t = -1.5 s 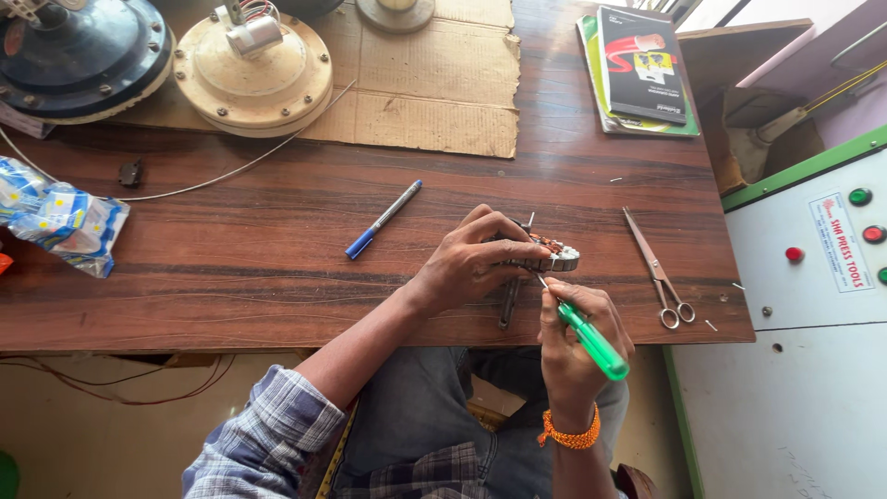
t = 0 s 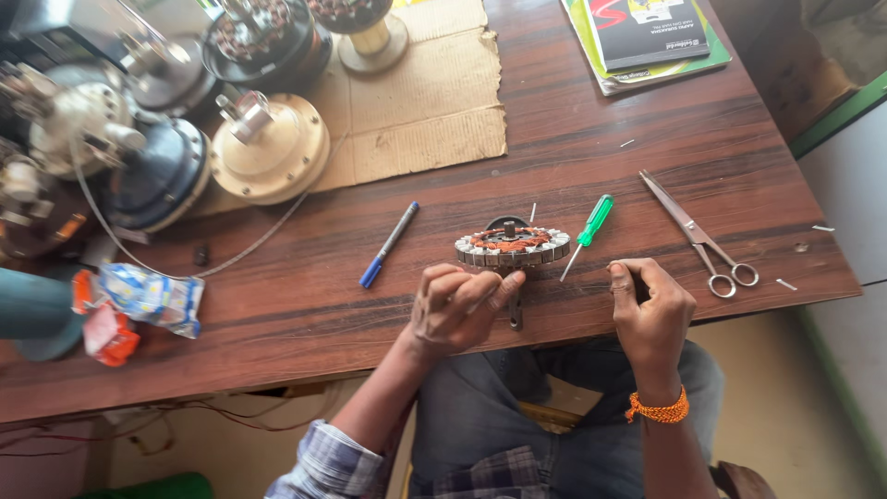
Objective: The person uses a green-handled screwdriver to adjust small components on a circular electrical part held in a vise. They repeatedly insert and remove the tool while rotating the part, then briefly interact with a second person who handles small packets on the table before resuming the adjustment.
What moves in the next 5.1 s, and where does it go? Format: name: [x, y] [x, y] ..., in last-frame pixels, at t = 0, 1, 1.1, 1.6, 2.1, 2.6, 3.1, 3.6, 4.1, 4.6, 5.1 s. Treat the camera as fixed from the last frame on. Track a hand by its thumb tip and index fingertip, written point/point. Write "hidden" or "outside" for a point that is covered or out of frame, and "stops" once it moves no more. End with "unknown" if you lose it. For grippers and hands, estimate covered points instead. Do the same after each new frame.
green-handled screwdriver: [588, 234] [588, 234] [588, 234] [588, 234] [588, 234] [588, 234] [588, 234] [588, 234] [588, 234] [608, 235] [659, 273]
left hand: [496, 285]/[521, 274] [490, 290]/[486, 243] [489, 258]/[491, 224] [504, 257]/[517, 239] [499, 257]/[514, 247] [498, 261]/[517, 253] [497, 249]/[506, 242] [482, 282]/[495, 250] [509, 298]/[515, 239] [497, 274]/[484, 218] [540, 276]/[539, 226]
right hand: [616, 264]/[619, 267] [608, 272]/[613, 276] [609, 271]/[614, 275] [612, 272]/[617, 276] [611, 276]/[614, 280] [611, 279]/[615, 284] [612, 276]/[615, 280] [616, 274]/[619, 278] [626, 257]/[629, 259] [606, 240]/[614, 194] [677, 271]/[690, 245]

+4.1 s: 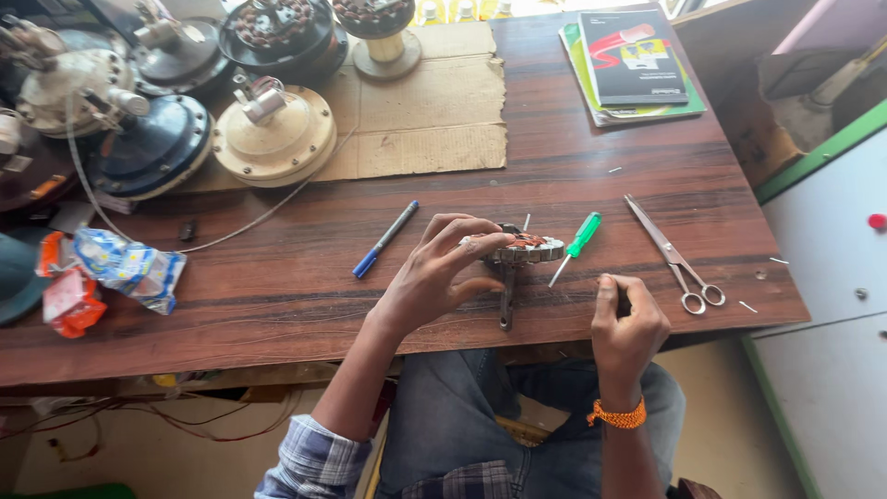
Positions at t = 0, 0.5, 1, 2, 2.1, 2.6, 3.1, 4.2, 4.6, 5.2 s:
green-handled screwdriver: [577, 247] [595, 248] [648, 270] [550, 285] [552, 296] [582, 276] [557, 288] [574, 248] [560, 253] [550, 233]
left hand: [503, 294]/[516, 236] [496, 269]/[489, 213] [534, 276]/[538, 226] [529, 265]/[527, 231] [529, 264]/[528, 230] [528, 264]/[528, 228] [526, 264]/[523, 229] stops
right hand: [611, 269]/[613, 272] [591, 255]/[601, 213] [663, 274]/[674, 254] [527, 279]/[551, 265] [528, 285]/[547, 267] [564, 270]/[580, 255] [543, 276]/[564, 265] [552, 252]/[577, 232] [545, 259]/[563, 233] [531, 238]/[548, 214]

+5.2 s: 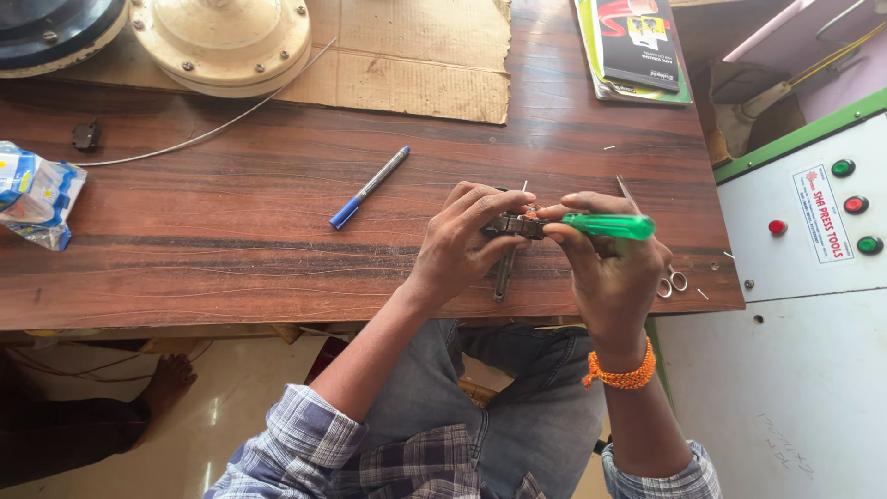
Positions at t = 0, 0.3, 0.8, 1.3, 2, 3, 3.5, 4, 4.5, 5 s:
green-handled screwdriver: [592, 223] [566, 201] [602, 219] [607, 218] [619, 277] [548, 301] [608, 270] [573, 299] [627, 230] [614, 236]
left hand: [525, 245]/[526, 202] [524, 242]/[522, 211] [521, 243]/[534, 209] [515, 244]/[529, 210] [516, 250]/[534, 221] [519, 242]/[531, 215] [525, 242]/[536, 214] [528, 247]/[538, 212] [528, 248]/[528, 224] [511, 287]/[510, 210]
right hand: [549, 221]/[571, 197] [534, 208]/[547, 188] [555, 216]/[567, 204] [572, 214]/[582, 199] [596, 265]/[596, 248] [524, 278]/[540, 263] [567, 255]/[567, 239] [562, 277]/[568, 261] [609, 219]/[603, 224] [601, 222]/[590, 242]

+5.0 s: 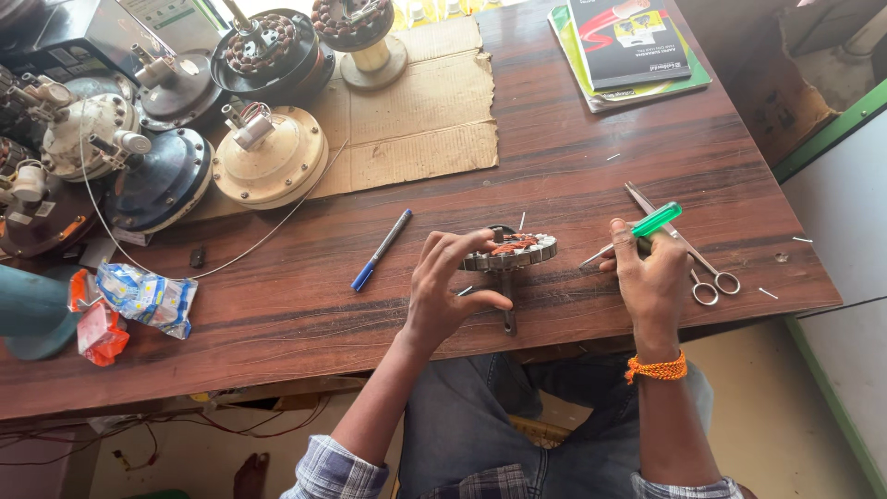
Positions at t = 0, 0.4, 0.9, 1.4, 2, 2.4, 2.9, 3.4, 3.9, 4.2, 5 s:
green-handled screwdriver: [638, 231] [639, 230] [648, 243] [591, 268] [530, 256] [536, 235] [568, 242] [545, 228] [551, 241] [576, 238] [595, 266]
left hand: [513, 301]/[489, 233] [505, 279]/[507, 242] [490, 302]/[481, 213] [507, 272]/[499, 241] [513, 267]/[512, 237] [519, 263]/[514, 232] [524, 266]/[515, 230] [517, 261]/[511, 232] [521, 274]/[515, 235] [509, 264]/[511, 232] [530, 270]/[523, 235]
right hand: [616, 221]/[616, 244] [618, 221]/[619, 239] [627, 234]/[622, 233] [565, 273]/[577, 248] [508, 265]/[509, 238] [518, 240]/[521, 218] [550, 243]/[561, 216] [523, 232]/[533, 203] [530, 241]/[535, 225] [551, 231]/[552, 222] [572, 269]/[585, 255]

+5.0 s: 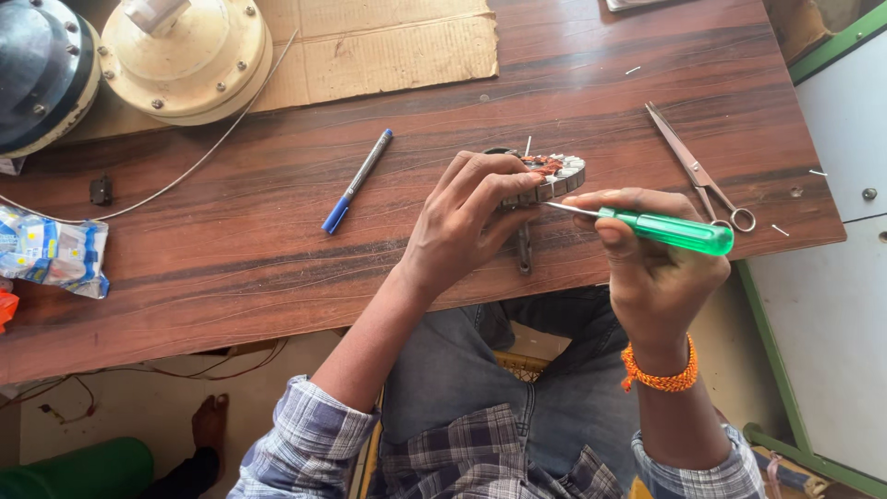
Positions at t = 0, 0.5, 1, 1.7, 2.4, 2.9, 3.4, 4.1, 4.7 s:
green-handled screwdriver: [644, 225] [611, 254] [627, 252] [587, 275] [622, 210] [623, 183] stops
circular copper-wound stator with shaft: [527, 184] [529, 186] [527, 184] [523, 187] [513, 192] [510, 200] [503, 199] [494, 196] [504, 229]
left hand: [537, 217]/[536, 177] [541, 220]/[537, 179] [546, 213]/[539, 176] [538, 214]/[531, 177] [511, 221]/[516, 187] [497, 231]/[518, 191] [488, 228]/[511, 193] [481, 223]/[499, 186] [521, 231]/[661, 234]
right hand: [607, 225]/[616, 205] [557, 249]/[572, 226] [586, 242]/[594, 223] [554, 264]/[567, 240] [606, 205]/[623, 205] [634, 216]/[630, 217] [502, 248]/[512, 226] [518, 237]/[520, 209] [513, 253]/[495, 220]

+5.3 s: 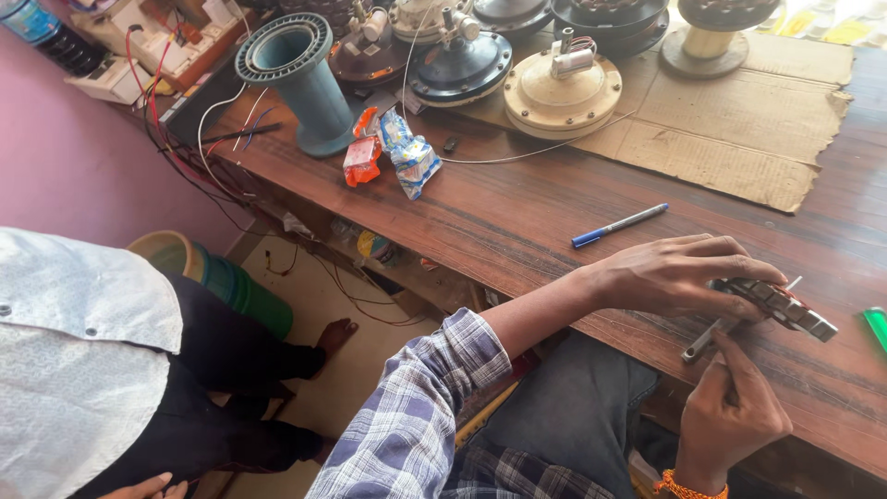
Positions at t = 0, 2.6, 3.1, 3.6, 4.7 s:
circular copper-wound stator with shaft: [773, 305] hidden hidden hidden [649, 54]
blue and white plastic packet: [409, 152] [405, 9] [418, 13] [408, 15] [423, 24]
left hand: [743, 324]/[793, 327] outside outside [422, 21]/outside [422, 50]/[419, 50]

